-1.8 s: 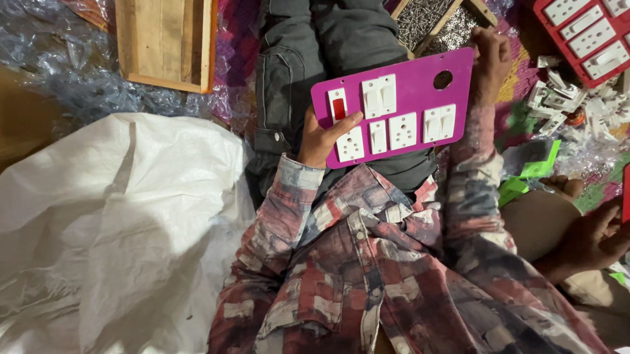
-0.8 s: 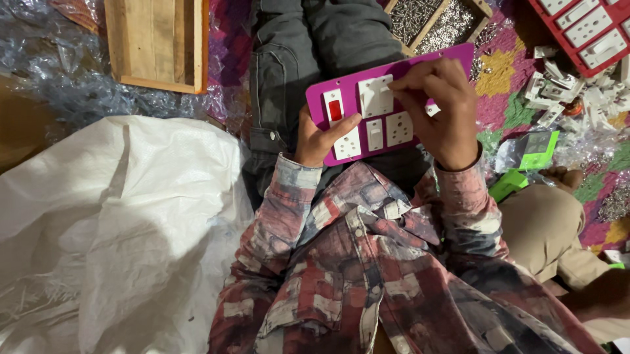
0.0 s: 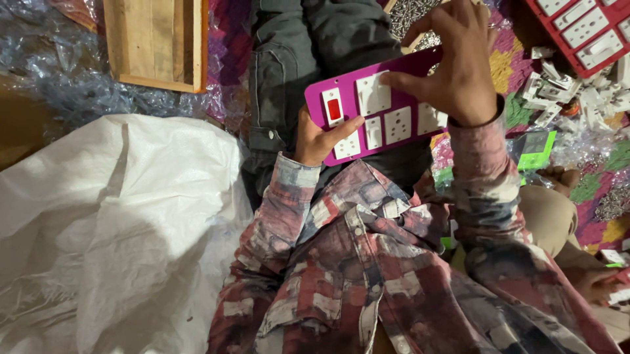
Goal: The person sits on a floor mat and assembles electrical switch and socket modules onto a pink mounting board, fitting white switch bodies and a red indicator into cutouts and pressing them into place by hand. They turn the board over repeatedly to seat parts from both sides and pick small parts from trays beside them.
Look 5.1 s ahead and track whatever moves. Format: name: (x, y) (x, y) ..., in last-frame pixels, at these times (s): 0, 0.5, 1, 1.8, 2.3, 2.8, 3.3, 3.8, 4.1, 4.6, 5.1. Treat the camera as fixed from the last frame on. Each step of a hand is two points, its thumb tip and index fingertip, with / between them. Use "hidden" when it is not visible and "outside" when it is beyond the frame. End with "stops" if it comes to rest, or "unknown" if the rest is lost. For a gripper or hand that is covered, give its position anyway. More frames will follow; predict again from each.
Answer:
pink switchboard with white switches and sockets: (385, 103) (381, 101) (379, 99) (321, 86) (282, 72) (279, 71) (274, 70) (268, 70) stops
left hand: (359, 120)/(355, 106) (353, 117)/(348, 101) (383, 144)/(360, 75) (340, 171)/(308, 70) (267, 121)/(307, 55) (261, 117)/(306, 53) (250, 121)/(297, 55) (245, 121)/(267, 74) (243, 118)/(265, 72) stops
right hand: (388, 79)/(412, 55) (386, 68)/(427, 16) (434, 79)/(454, 49) (441, 47)/(448, 30) (431, 53)/(432, 51) (447, 39)/(451, 40) (359, 54)/(365, 50) (329, 63)/(330, 52) (327, 63)/(329, 50) (323, 65)/(334, 52) (325, 57)/(331, 49)

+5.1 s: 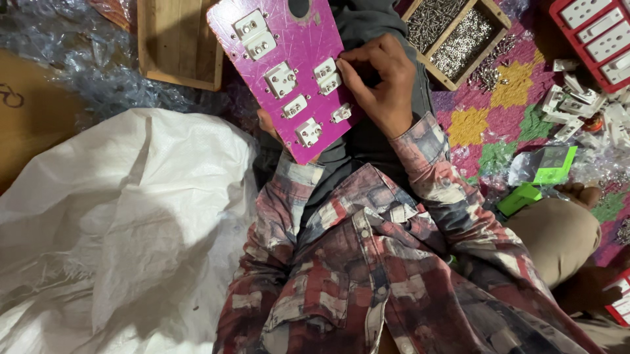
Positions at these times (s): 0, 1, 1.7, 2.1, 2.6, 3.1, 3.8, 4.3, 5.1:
right hand: (341, 62)/(348, 54) (351, 64)/(351, 56) (345, 63)/(347, 52) (344, 64)/(348, 54) (340, 65)/(349, 54) (342, 65)/(345, 55) (335, 69)/(352, 58) (332, 86)/(337, 66) (334, 84)/(344, 66)

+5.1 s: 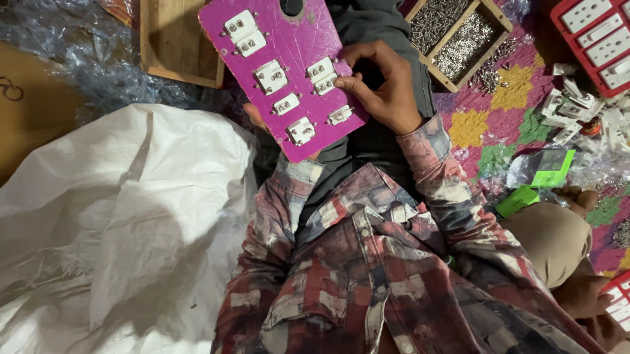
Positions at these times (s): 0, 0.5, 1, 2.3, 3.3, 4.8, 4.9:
pink switchboard with white switches and sockets: (282, 68) (283, 69) (282, 68) (378, 70) stops
left hand: (263, 114)/(277, 71) (266, 115)/(278, 71) (268, 115)/(279, 70) (352, 92)/(356, 90) (354, 93)/(356, 94) stops
right hand: (336, 84)/(346, 66) (332, 84)/(339, 65) (336, 84)/(345, 61) (427, 52)/(420, 31) (444, 28)/(448, 28) (441, 73)/(443, 74) (417, 89)/(421, 92)

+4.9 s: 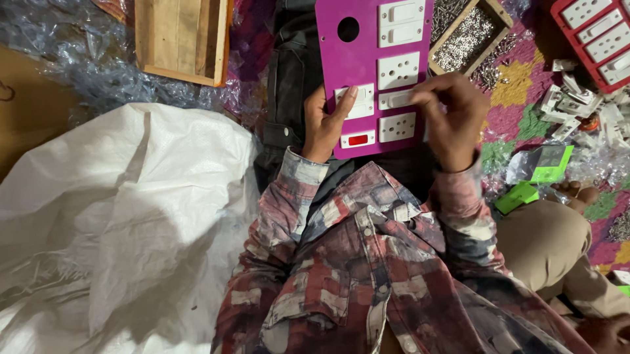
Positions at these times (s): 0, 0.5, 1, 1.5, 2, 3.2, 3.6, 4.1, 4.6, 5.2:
pink switchboard with white switches and sockets: (374, 71) (377, 70) (375, 69) (372, 67) (375, 69) (370, 71) (369, 69) (372, 69) (370, 73) (379, 83)
left hand: (354, 90)/(356, 93) (355, 91)/(356, 92) (351, 90)/(354, 95) (355, 92)/(355, 87) (358, 96)/(356, 86) (354, 95)/(352, 87) (354, 93)/(352, 84) (352, 92)/(352, 83) (353, 100)/(331, 70) (363, 171)/(372, 108)
right hand: (418, 86)/(422, 89) (366, 98)/(380, 94) (360, 100)/(380, 90) (361, 93)/(380, 83) (372, 91)/(425, 50) (366, 102)/(402, 39) (365, 98)/(403, 38) (363, 93)/(402, 43) (418, 84)/(409, 75) (431, 77)/(418, 74)

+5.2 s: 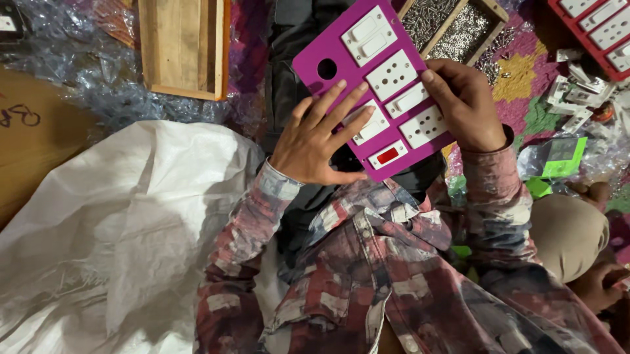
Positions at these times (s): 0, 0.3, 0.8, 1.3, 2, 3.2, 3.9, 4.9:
pink switchboard with white switches and sockets: (375, 86) (376, 101) (388, 143) (321, 80) (341, 79) (342, 82) stops
left hand: (365, 173)/(369, 111) (352, 161)/(374, 121) (365, 180)/(373, 137) (285, 107)/(305, 86) (315, 100)/(326, 92) (331, 115)/(336, 100) stops
right hand: (427, 77)/(415, 74) (420, 86)/(408, 85) (440, 58)/(395, 90) (453, 42)/(454, 40) (465, 41)/(469, 43) (349, 95)/(350, 84) (343, 90)/(348, 79) (339, 115)/(350, 95)

